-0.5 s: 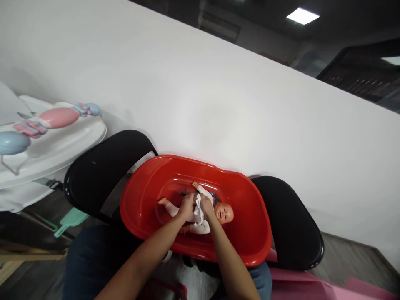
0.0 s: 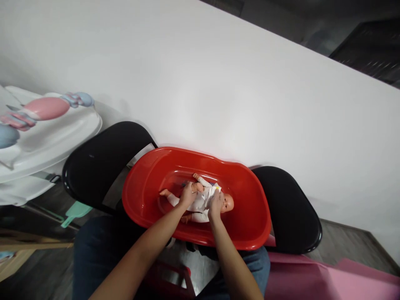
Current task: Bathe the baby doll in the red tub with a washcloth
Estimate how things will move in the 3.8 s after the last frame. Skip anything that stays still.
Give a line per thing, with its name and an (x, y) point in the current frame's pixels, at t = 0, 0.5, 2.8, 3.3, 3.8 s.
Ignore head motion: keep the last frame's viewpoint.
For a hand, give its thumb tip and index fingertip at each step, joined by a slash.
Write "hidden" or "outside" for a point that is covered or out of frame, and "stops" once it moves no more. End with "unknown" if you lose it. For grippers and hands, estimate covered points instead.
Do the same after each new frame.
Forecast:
white washcloth with yellow print: (214, 193) (197, 187) hidden (187, 178) (179, 174)
left hand: (196, 188)/(196, 185) (197, 187)/(198, 184) (200, 203)/(198, 197) (189, 181)/(188, 176) (180, 184)/(180, 173)
right hand: (217, 187)/(212, 184) (194, 186)/(195, 181) unknown

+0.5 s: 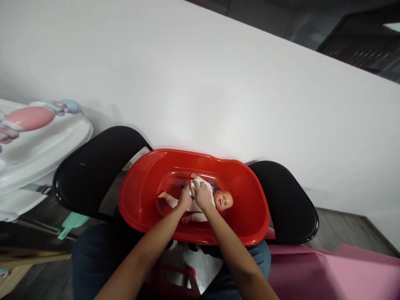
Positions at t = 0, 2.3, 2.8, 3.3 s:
white washcloth with yellow print: (195, 187) hidden (184, 179) (177, 176)
left hand: (195, 187)/(196, 184) (199, 203)/(196, 197) (187, 181)/(186, 177) (178, 185)/(177, 175)

